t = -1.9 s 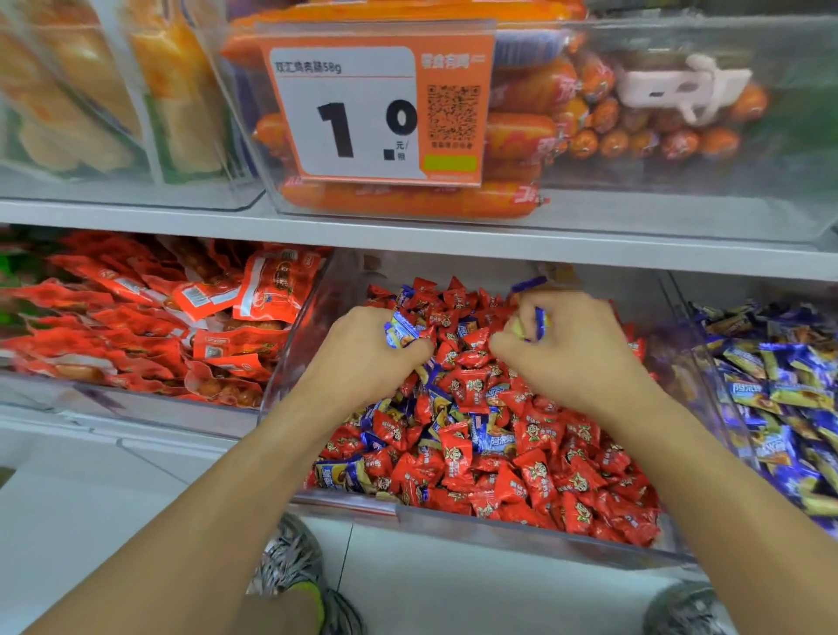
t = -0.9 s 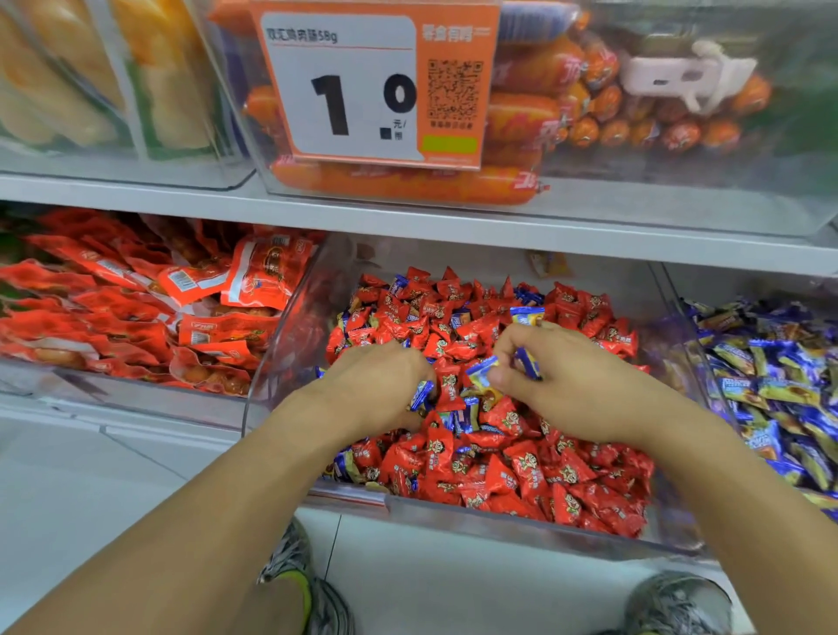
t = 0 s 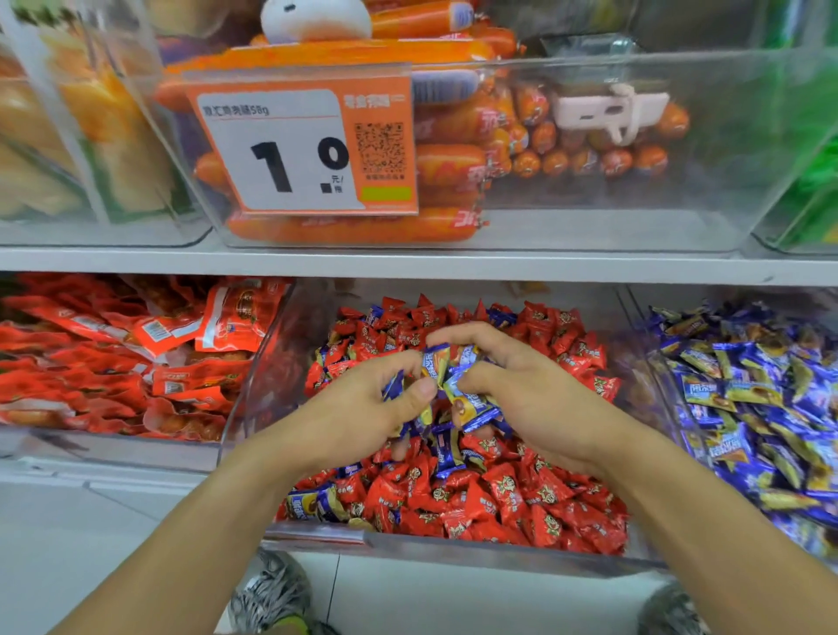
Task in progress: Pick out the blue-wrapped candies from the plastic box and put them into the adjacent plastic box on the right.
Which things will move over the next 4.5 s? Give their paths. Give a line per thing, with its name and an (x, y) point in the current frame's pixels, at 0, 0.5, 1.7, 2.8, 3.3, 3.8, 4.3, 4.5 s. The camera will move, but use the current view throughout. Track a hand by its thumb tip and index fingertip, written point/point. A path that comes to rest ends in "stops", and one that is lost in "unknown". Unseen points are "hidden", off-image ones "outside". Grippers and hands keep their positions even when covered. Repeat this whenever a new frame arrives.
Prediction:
bunch of blue-wrapped candies: (411, 389) (446, 387) hidden hidden hidden hidden hidden hidden
bunch of blue-wrapped candies: (469, 389) (557, 380) hidden hidden hidden hidden hidden hidden
handful of red and blue candies: hidden hidden hidden (433, 419) (411, 422) hidden hidden hidden
bunch of blue-wrapped candies: hidden hidden hidden hidden hidden (461, 404) (478, 383) (464, 381)
left hand: (438, 381)/(426, 404) (473, 347)/(466, 389) (425, 470)/(387, 396) (431, 472)/(423, 356) (402, 456)/(411, 394) (387, 454)/(410, 407) (353, 411)/(381, 414) (386, 402)/(397, 412)
right hand: (453, 376)/(423, 341) (535, 351)/(513, 328) (625, 391)/(600, 384) (449, 497)/(417, 379) (412, 466)/(393, 403) (444, 431)/(411, 387) (452, 393)/(438, 384) (440, 385)/(429, 379)

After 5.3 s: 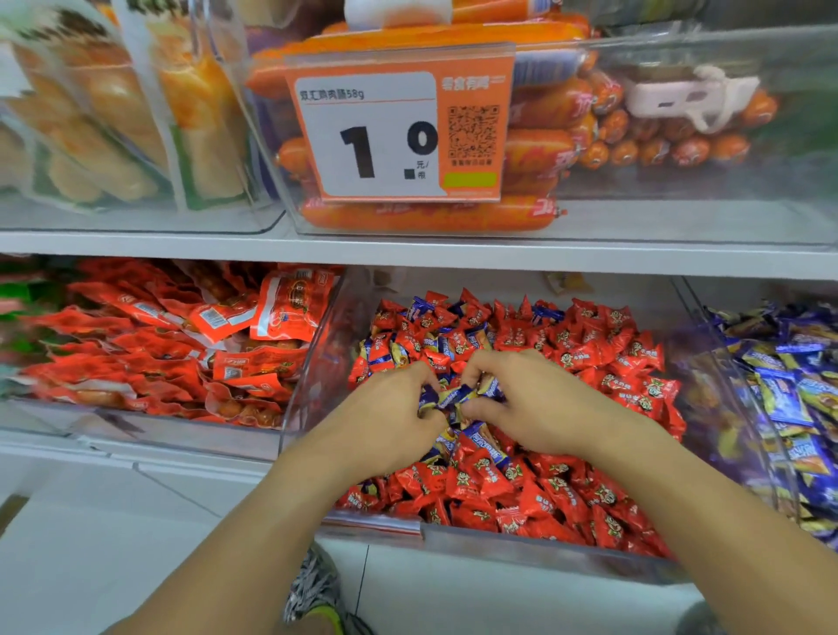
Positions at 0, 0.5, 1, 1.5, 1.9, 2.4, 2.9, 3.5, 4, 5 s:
bunch of blue-wrapped candies: (482, 389) (523, 366) (704, 387) outside hidden hidden hidden hidden hidden hidden
bunch of blue-wrapped candies: (431, 399) (415, 367) (592, 410) outside hidden hidden hidden hidden hidden hidden
left hand: (439, 406)/(441, 382) (430, 365)/(430, 378) (619, 341)/(639, 360) outside (804, 424)/(753, 361) (562, 400)/(544, 382) (439, 437)/(434, 403) (410, 448)/(405, 414) (420, 390)/(419, 380) (440, 382)/(434, 386)
right hand: (457, 404)/(462, 388) (504, 354)/(525, 367) (649, 381)/(664, 352) outside (765, 412)/(744, 353) (788, 330)/(774, 323) (475, 397)/(471, 368) (447, 401)/(453, 403) (465, 399)/(451, 415) (480, 362)/(459, 367)

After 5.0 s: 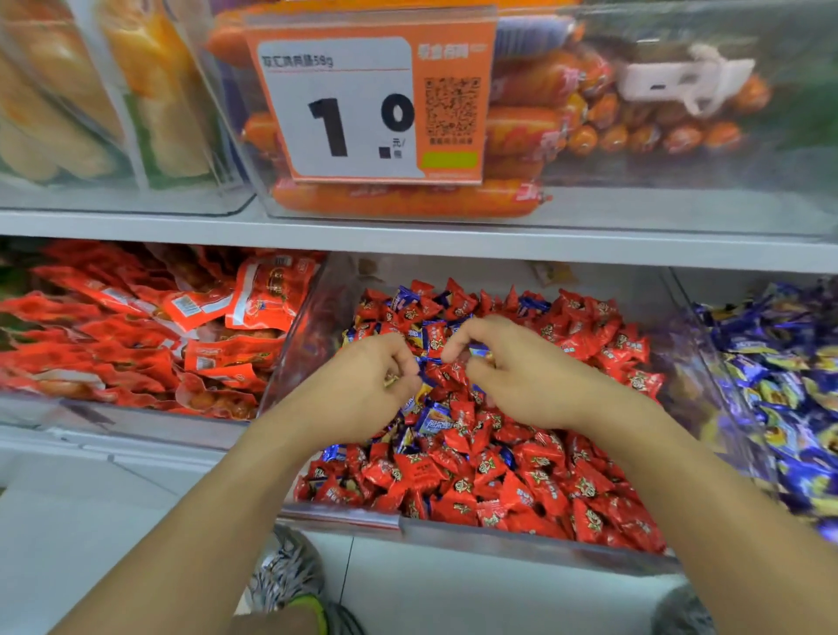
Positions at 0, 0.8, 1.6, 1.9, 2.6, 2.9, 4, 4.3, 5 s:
bunch of blue-wrapped candies: (393, 378) hidden (472, 394) (675, 398) hidden hidden hidden hidden hidden
bunch of blue-wrapped candies: (478, 350) (489, 345) (548, 351) outside hidden hidden hidden hidden hidden
handful of red and blue candies: hidden hidden hidden hidden hidden hidden (467, 401) (489, 402) hidden
left hand: (422, 374)/(416, 378) (437, 396)/(441, 396) (496, 335)/(526, 365) (714, 362)/(747, 383) (457, 419)/(443, 385) (426, 415)/(385, 374) (478, 450)/(447, 315) (490, 414)/(491, 314) (488, 388)/(482, 396)
right hand: (463, 354)/(442, 359) (472, 354)/(473, 352) (511, 340)/(496, 336) (827, 361)/(830, 384) (665, 380)/(636, 355) (443, 368)/(437, 317) unknown

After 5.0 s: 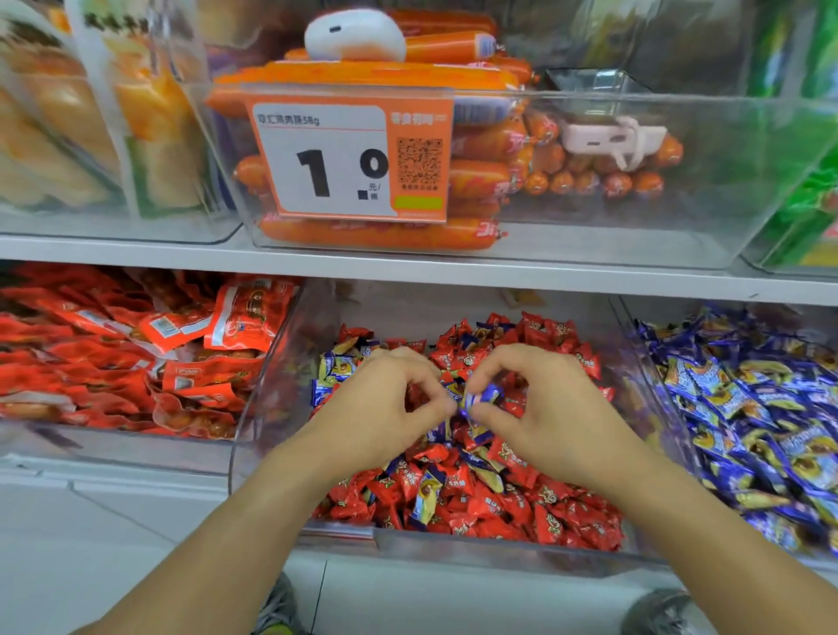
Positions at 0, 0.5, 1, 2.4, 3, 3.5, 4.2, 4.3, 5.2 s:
bunch of blue-wrapped candies: (481, 399) (483, 397) (503, 378) (713, 374) hidden hidden hidden hidden hidden
bunch of blue-wrapped candies: hidden (363, 368) (376, 427) (622, 387) hidden hidden hidden hidden hidden
bunch of blue-wrapped candies: hidden hidden hidden hidden hidden (465, 432) (436, 375) (436, 386) (389, 393)
bunch of blue-wrapped candies: hidden hidden hidden hidden hidden hidden (595, 377) (575, 418) (546, 376)
left hand: (457, 402)/(452, 410) (383, 364)/(399, 372) (393, 443)/(388, 416) (658, 383)/(663, 389) (562, 390)/(602, 382) (487, 444)/(480, 424) (444, 371)/(447, 387) (461, 380)/(443, 394) (418, 402)/(396, 408)
right hand: (468, 407)/(472, 398) (451, 407)/(463, 396) (499, 342)/(497, 355) (681, 364)/(660, 363) (824, 360)/(774, 348) (478, 434)/(481, 387) (554, 405)/(550, 387) (554, 471)/(548, 425) (538, 393)/(544, 365)

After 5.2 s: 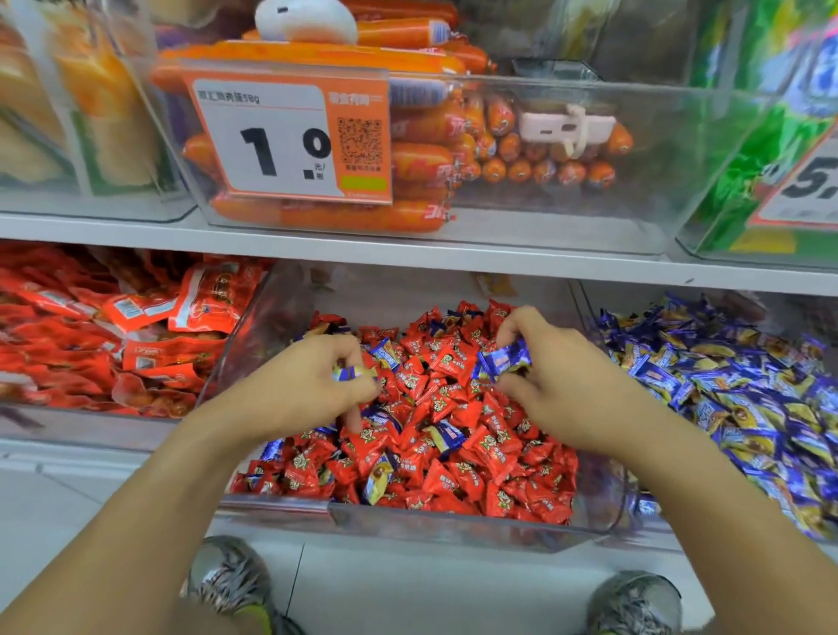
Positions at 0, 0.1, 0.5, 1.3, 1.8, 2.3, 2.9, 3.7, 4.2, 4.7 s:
bunch of blue-wrapped candies: (351, 374) (352, 384) (358, 405) (384, 363) (403, 358) (548, 386) hidden hidden hidden hidden
bunch of blue-wrapped candies: (503, 359) (489, 362) (449, 418) (497, 374) (467, 376) (661, 357) hidden hidden hidden hidden
bunch of blue-wrapped candies: hidden hidden hidden hidden hidden hidden hidden hidden (318, 350) (356, 340)
bunch of blue-wrapped candies: hidden hidden hidden hidden hidden hidden hidden hidden (387, 342) (416, 345)
left hand: (380, 384)/(357, 390) (372, 398)/(360, 385) (381, 419)/(388, 396) (409, 358)/(395, 393) (395, 343)/(385, 372) (602, 363)/(571, 392) (526, 375)/(521, 378) (363, 390)/(350, 397) (337, 356)/(310, 316) (361, 369)/(361, 324)
right hand: (495, 375)/(500, 348) (474, 379)/(474, 345) (430, 438)/(428, 411) (470, 376)/(474, 390) (447, 385)/(456, 368) (640, 336)/(641, 340) (635, 346)/(644, 320) (364, 353)/(348, 339) (388, 340)/(363, 321) (406, 349)/(399, 312)

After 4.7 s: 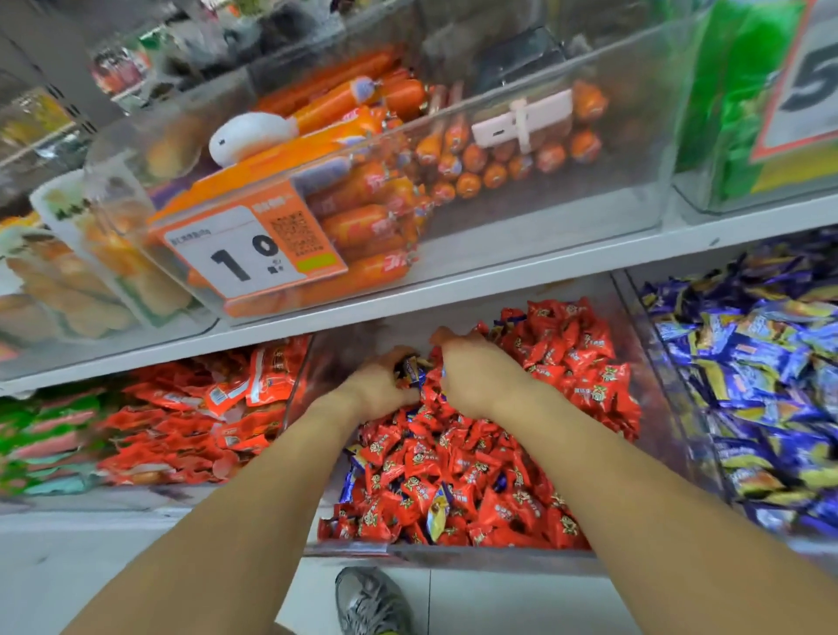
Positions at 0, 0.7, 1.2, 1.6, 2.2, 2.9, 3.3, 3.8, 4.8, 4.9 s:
bunch of blue-wrapped candies: (411, 372) (452, 431) (420, 410) (390, 419) (413, 422) (427, 413) (543, 407) hidden hidden hidden
bunch of blue-wrapped candies: (451, 372) (493, 370) (499, 411) (500, 426) (475, 399) (495, 404) (591, 343) outside hidden hidden
left hand: (420, 400)/(415, 355) (477, 451)/(469, 388) (414, 404)/(429, 381) (430, 411)/(428, 411) (434, 426)/(430, 432) (430, 401)/(427, 412) (537, 364)/(537, 363) (823, 338)/(830, 274) (406, 410)/(409, 393) (399, 397)/(403, 385)
right hand: (450, 375)/(437, 339) (472, 379)/(459, 383) (467, 474)/(463, 406) (488, 458)/(484, 424) (451, 431)/(461, 407) (467, 433)/(491, 414) (541, 340)/(560, 363) (798, 305)/(822, 266) (476, 386)/(476, 387) (483, 388)/(480, 388)

